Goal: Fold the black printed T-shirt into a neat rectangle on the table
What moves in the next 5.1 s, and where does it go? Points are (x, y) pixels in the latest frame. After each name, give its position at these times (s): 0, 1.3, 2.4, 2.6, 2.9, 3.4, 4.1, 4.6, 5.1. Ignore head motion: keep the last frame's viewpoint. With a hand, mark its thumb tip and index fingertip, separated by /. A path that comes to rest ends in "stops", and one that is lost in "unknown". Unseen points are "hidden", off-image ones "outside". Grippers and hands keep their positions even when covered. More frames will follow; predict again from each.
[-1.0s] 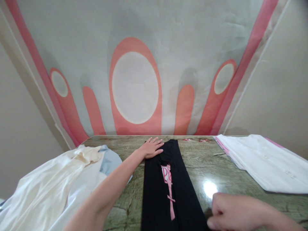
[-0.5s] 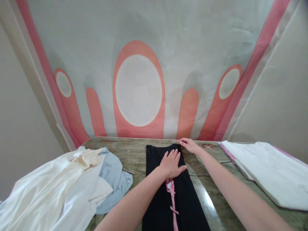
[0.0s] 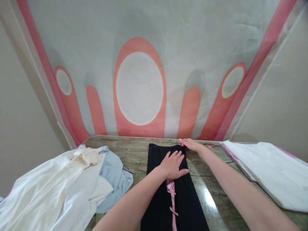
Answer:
right hand: (180, 140)/(183, 147) (181, 141)/(183, 144) (185, 148)/(184, 145) (185, 147)/(185, 145) (186, 145)/(185, 145) (183, 148)/(181, 149) (186, 147)/(184, 147) (186, 147)/(184, 147) (183, 146)/(181, 144)

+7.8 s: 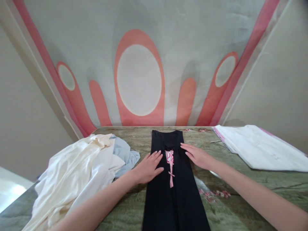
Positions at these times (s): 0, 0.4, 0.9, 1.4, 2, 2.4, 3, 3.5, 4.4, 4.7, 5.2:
black T-shirt with pink print: (171, 170) (171, 170) (171, 170) (171, 169) (169, 144) (170, 145) (170, 146) (169, 145) (168, 143) (169, 144) (169, 145)
left hand: (163, 169)/(165, 155) (153, 206)/(163, 189) (148, 217)/(160, 216) (154, 192)/(164, 192) (158, 126)/(162, 129) (157, 129)/(160, 131) (151, 131)/(152, 126) (154, 133)/(152, 128) (190, 165)/(189, 150) (176, 146)/(177, 138) (156, 135)/(152, 131)
right hand: (186, 153)/(180, 147) (210, 208)/(194, 195) (206, 219)/(189, 217) (199, 191)/(188, 188) (178, 132)/(175, 132) (179, 133)/(176, 133) (180, 133)/(180, 132) (179, 133)/(180, 131) (185, 132)/(185, 130) (184, 133)/(184, 132) (179, 134)/(180, 131)

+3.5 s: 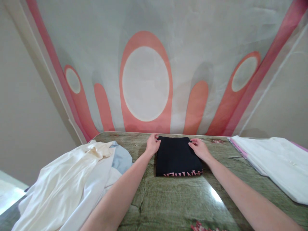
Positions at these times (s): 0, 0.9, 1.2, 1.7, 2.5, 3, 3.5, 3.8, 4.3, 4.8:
black T-shirt with pink print: (177, 157) (176, 155) (177, 156) (177, 157) (183, 154) (184, 189) (181, 185) stops
left hand: (160, 142)/(158, 136) (209, 191)/(205, 168) (188, 161)/(188, 150) (162, 144)/(158, 139) (170, 142)/(171, 127) (176, 225)/(194, 205) (161, 145)/(165, 143) (154, 143)/(158, 139) stops
right hand: (189, 143)/(190, 141) (196, 142)/(196, 140) (194, 143)/(194, 141) (189, 144)/(190, 141) (205, 145)/(198, 137) outside (190, 150)/(188, 148) (171, 155)/(174, 150) unknown

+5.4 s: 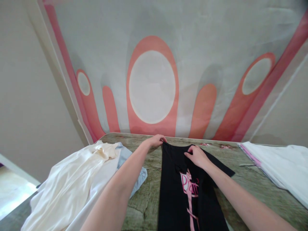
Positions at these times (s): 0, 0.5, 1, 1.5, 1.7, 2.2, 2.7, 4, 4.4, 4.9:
black T-shirt with pink print: (190, 190) (190, 190) (190, 189) (191, 193) (190, 194) (191, 194) (191, 194) (191, 197) stops
left hand: (162, 143)/(167, 143) (163, 143)/(167, 143) (168, 142)/(167, 143) (169, 150)/(173, 148) (174, 157)/(176, 151) (175, 159)/(174, 148) (174, 158)/(174, 151) (183, 170)/(180, 156) unknown
right hand: (186, 153)/(189, 152) (186, 150)/(187, 152) (189, 154)/(189, 152) (191, 156)/(189, 152) (191, 155)/(190, 150) (193, 157)/(190, 149) (188, 171)/(181, 169) (187, 196)/(190, 200) (193, 215)/(186, 214) (189, 225)/(193, 224)

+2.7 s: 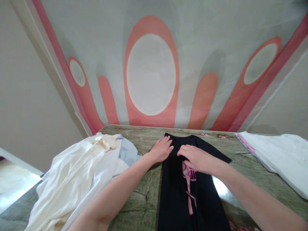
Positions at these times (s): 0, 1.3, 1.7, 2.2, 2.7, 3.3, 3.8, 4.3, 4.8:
black T-shirt with pink print: (189, 179) (189, 181) (189, 181) (190, 182) (190, 182) (189, 179) (190, 180) (189, 172) (190, 176)
left hand: (173, 148)/(173, 141) (182, 159)/(179, 146) unknown
right hand: (186, 159)/(180, 157) (185, 181)/(188, 184) (190, 197)/(185, 196) (187, 205)/(191, 204) (192, 164)/(187, 161) (184, 141)/(183, 139) (202, 141)/(206, 142) (198, 134)/(198, 133) (190, 189)/(186, 189)

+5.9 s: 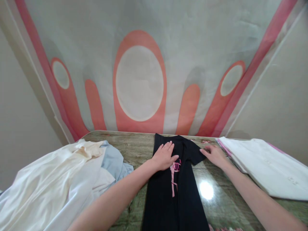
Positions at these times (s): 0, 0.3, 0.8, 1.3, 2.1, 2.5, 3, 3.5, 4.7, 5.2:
left hand: (178, 158)/(175, 147) (182, 160)/(181, 151) (176, 159)/(178, 155) (166, 144)/(167, 147) (167, 148)/(170, 145) (166, 148)/(169, 144) (166, 148)/(169, 144) (165, 150)/(168, 145) (165, 147)/(167, 143) (168, 147)/(167, 142)
right hand: (201, 150)/(204, 150) (199, 149)/(202, 151) (175, 133)/(177, 130) (186, 136)/(185, 132) (183, 137)/(181, 133) (183, 135)/(181, 131) (180, 136)/(181, 134) (183, 135)/(182, 134) (182, 142)/(178, 139) (176, 162)/(176, 162)

